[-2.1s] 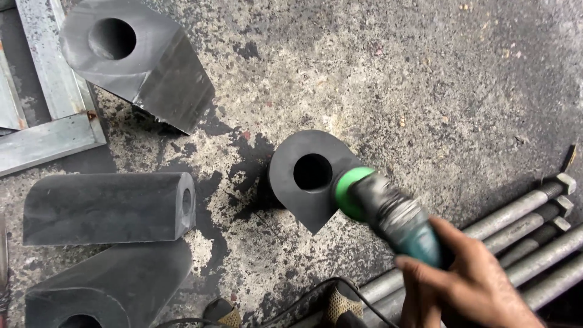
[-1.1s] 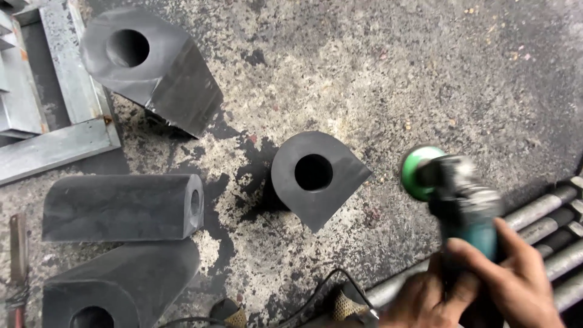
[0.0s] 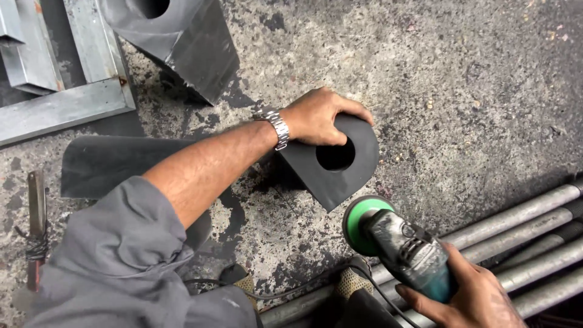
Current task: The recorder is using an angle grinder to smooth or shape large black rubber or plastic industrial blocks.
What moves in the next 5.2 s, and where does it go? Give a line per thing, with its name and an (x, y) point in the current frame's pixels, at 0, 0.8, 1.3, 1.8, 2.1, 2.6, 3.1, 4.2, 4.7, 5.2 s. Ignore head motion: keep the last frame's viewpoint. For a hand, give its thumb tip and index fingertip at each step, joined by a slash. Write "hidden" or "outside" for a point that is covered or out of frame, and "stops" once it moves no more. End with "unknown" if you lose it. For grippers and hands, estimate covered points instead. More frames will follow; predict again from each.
teal angle grinder with green disc: (410, 253) (377, 257) (392, 253) (416, 216) (382, 237) (408, 206) (427, 197) (458, 219) (387, 247) (404, 224)
black D-shaped rubber block with hole: (332, 161) (339, 160) (341, 162) (340, 162) (341, 164) (339, 164) (337, 165) (332, 166) (332, 149) (331, 153)
left hand: (341, 141)/(370, 124) (346, 139)/(365, 121) (347, 140)/(367, 119) (362, 120)/(361, 117) (362, 108)/(356, 111) (365, 107)/(356, 109) (363, 108)/(354, 110) (324, 164)/(293, 126) (328, 134)/(326, 103) (326, 138)/(323, 107)
right hand: (412, 296)/(435, 244) (389, 293)/(401, 238) (400, 295)/(408, 241) (404, 265)/(421, 221) (388, 270)/(402, 220) (400, 255)/(416, 214) (413, 242)/(431, 214) (443, 258)/(458, 224) (391, 290)/(412, 231) (397, 267)/(416, 218)

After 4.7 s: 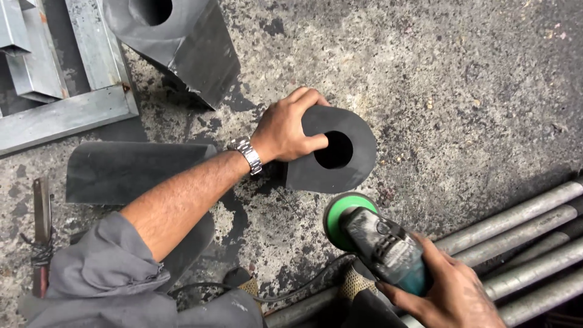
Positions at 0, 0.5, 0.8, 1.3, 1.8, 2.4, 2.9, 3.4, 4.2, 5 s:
teal angle grinder with green disc: (387, 250) (403, 227) (402, 243) (415, 224) (421, 198) (387, 233) (402, 214) (419, 228) (418, 208) (423, 218)
left hand: (325, 139)/(322, 109) (323, 143)/(319, 112) (322, 146)/(320, 115) (320, 149)/(320, 115) (320, 151)/(319, 116) (318, 151)/(318, 117) (318, 153)/(317, 119) (318, 160)/(289, 108) (325, 153)/(333, 96) (327, 154)/(333, 95)
right hand: (392, 293)/(411, 233) (397, 270)/(415, 220) (405, 275)/(420, 229) (413, 271)/(421, 225) (414, 247)/(436, 216) (403, 264)/(408, 217) (404, 255)/(410, 219) (410, 267)/(430, 223) (409, 257)/(425, 218) (421, 262)/(432, 212)

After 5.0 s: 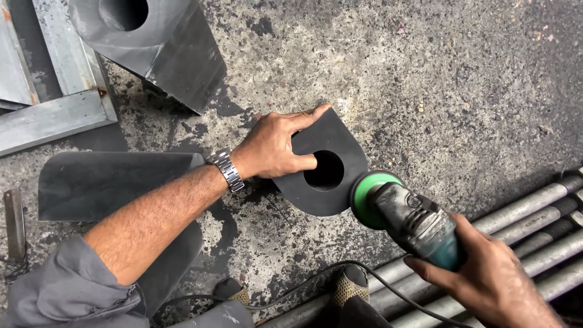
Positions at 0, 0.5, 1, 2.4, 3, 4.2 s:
teal angle grinder with green disc: (420, 227) (422, 227) (388, 256) (414, 229) (389, 267) (441, 246)
black D-shaped rubber block with hole: (322, 166) (321, 167) (316, 171) (312, 183) (311, 181) (323, 179)
left hand: (322, 162)/(328, 100) (320, 163)/(329, 102) (318, 171)/(336, 113) (311, 177)/(355, 140) (310, 174)/(351, 140) (337, 234)/(335, 204)
right hand: (418, 273)/(429, 219) (423, 270)/(440, 230) (404, 285)/(411, 225) (417, 281)/(423, 218) (412, 298)/(411, 234) (430, 261)/(433, 248)

